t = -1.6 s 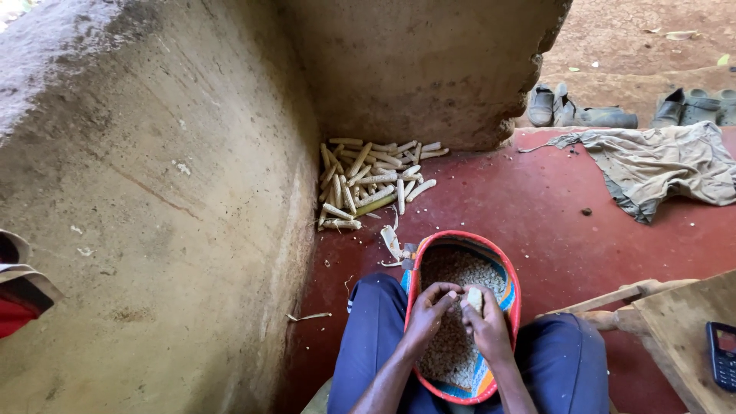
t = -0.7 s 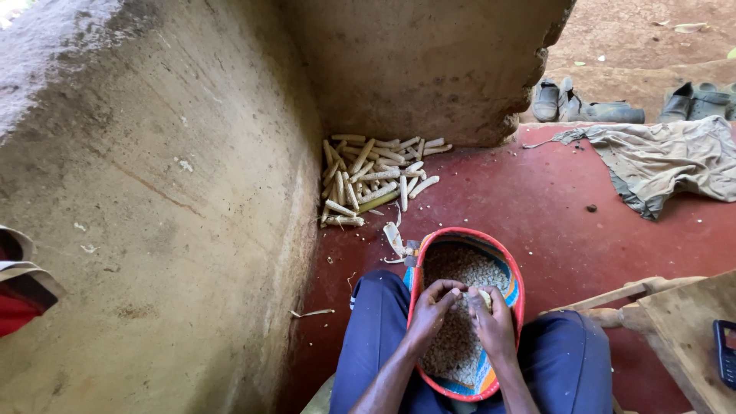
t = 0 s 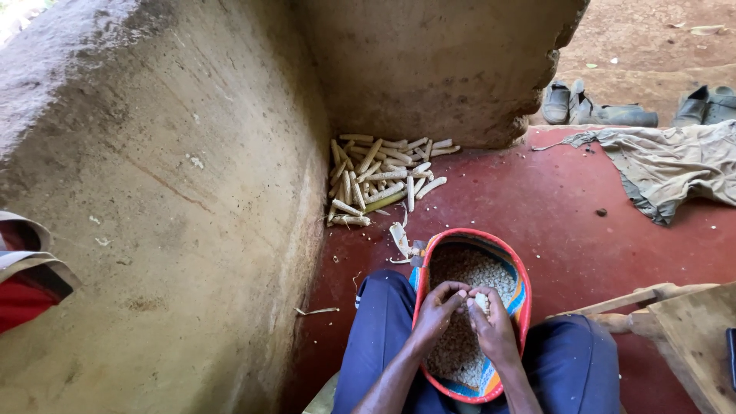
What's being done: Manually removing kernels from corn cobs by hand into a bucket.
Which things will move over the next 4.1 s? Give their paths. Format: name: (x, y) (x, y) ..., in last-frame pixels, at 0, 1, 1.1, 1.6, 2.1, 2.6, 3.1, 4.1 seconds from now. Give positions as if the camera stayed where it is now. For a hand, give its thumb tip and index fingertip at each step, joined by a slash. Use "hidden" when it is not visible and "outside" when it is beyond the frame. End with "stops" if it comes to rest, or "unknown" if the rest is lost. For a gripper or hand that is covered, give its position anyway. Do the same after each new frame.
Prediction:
left hand: (464, 292)/(470, 289) (464, 292)/(470, 290) (465, 293)/(469, 292) (451, 281)/(468, 283) (460, 287)/(469, 287) stops

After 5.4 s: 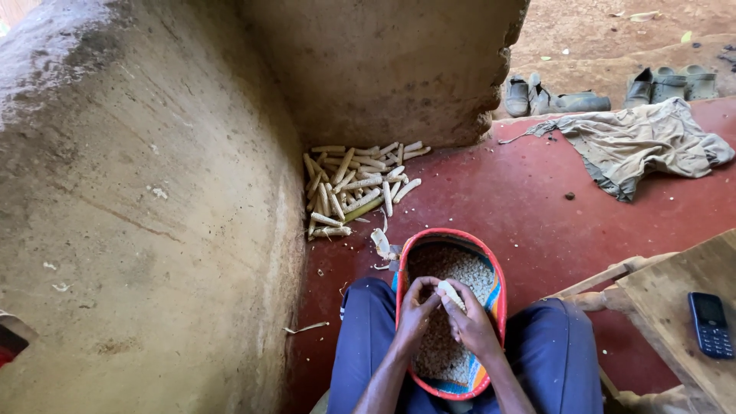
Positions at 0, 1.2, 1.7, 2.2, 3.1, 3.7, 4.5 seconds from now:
small pale corn cob: (452, 297) (446, 292) (451, 300) (448, 312) (455, 300) stops
left hand: (442, 291)/(439, 284) (445, 292)/(445, 275) (443, 289)/(448, 283) (443, 289)/(451, 284) (455, 301)/(464, 280) (459, 305)/(453, 289) (453, 306)/(464, 285)
right hand: (445, 297)/(442, 282) (453, 292)/(443, 286) (460, 292)/(444, 292) (451, 295)/(442, 309) (459, 293)/(449, 304) (467, 291)/(454, 289) (454, 305)/(453, 316)

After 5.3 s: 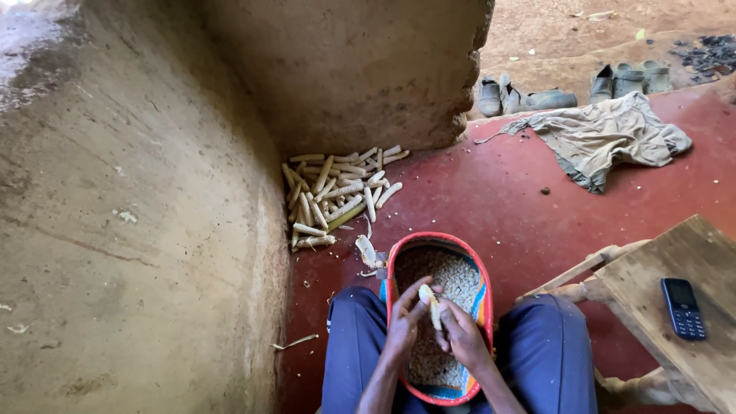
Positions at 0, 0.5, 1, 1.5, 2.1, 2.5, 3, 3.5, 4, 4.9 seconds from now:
left hand: (432, 298)/(433, 279) (431, 299)/(432, 284) (430, 298)/(427, 283) (430, 300)/(426, 291) (428, 294)/(449, 296) (433, 295)/(444, 294) (436, 293)/(443, 285) (438, 297)/(445, 290) (426, 288)/(435, 279) (435, 295)/(444, 294)
right hand: (439, 308)/(426, 304) (442, 307)/(428, 299) (439, 307)/(441, 300) (441, 306)/(443, 301) (436, 308)/(424, 307) (452, 307)/(445, 298) (449, 291)/(433, 299) (451, 291)/(437, 313) (440, 299)/(442, 291) (432, 310)/(423, 314)

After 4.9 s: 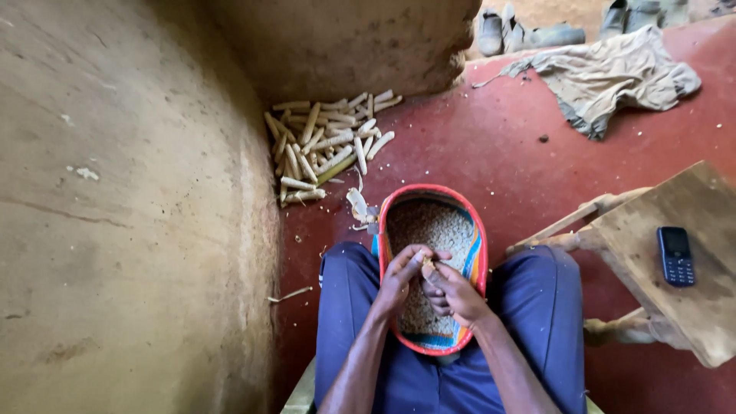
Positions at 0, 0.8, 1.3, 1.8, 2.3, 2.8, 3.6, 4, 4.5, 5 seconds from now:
left hand: (429, 251)/(438, 249) (409, 247)/(423, 247) (423, 252)/(424, 253) (416, 248)/(422, 260) (419, 250)/(433, 242) (414, 244)/(422, 250) (417, 249)/(428, 245) (413, 249)/(426, 247) (425, 255)/(437, 254) (428, 255)/(437, 253)

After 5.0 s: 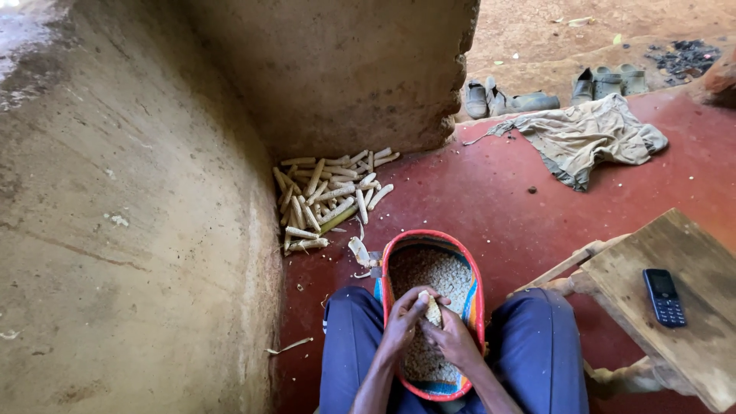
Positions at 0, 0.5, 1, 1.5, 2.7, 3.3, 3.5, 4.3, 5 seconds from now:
left hand: (428, 296)/(437, 294) (423, 293)/(428, 291) (428, 297)/(430, 292) (426, 294)/(430, 293) (428, 293)/(434, 302) (427, 297)/(439, 296) (431, 297)/(442, 295) (419, 296)/(430, 285) (421, 296)/(418, 297)
right hand: (420, 320)/(418, 310) (421, 313)/(419, 298) (448, 297)/(434, 302) (443, 298)/(426, 297) (437, 300)/(428, 322) (435, 304)/(423, 313) (441, 298)/(428, 297) (423, 312)/(420, 318) (416, 318)/(419, 322)

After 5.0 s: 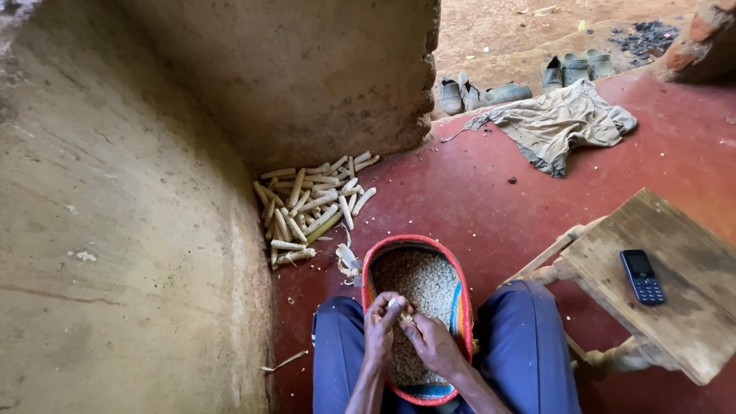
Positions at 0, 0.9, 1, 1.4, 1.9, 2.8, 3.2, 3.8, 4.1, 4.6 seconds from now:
small pale corn cob: (404, 313) (408, 308) (407, 313) (412, 312) (415, 309) (422, 311) (413, 304) (419, 302) (428, 301) (417, 302)
left hand: (404, 300)/(402, 301) (404, 302)/(410, 297) (405, 301)/(408, 299) (405, 299)/(414, 293) (409, 299)/(417, 293) (419, 306)/(420, 299) (412, 302)/(410, 298) (414, 303)/(416, 286) (432, 319)/(428, 305) (412, 301)/(416, 302)
right hand: (402, 322)/(406, 325) (406, 320)/(414, 329) (405, 322)/(411, 327) (415, 308)/(413, 321) (414, 306)/(413, 316) (430, 294)/(413, 300) (420, 307)/(416, 308) (418, 302)/(416, 298) (428, 296)/(425, 287) (418, 302)/(421, 300)

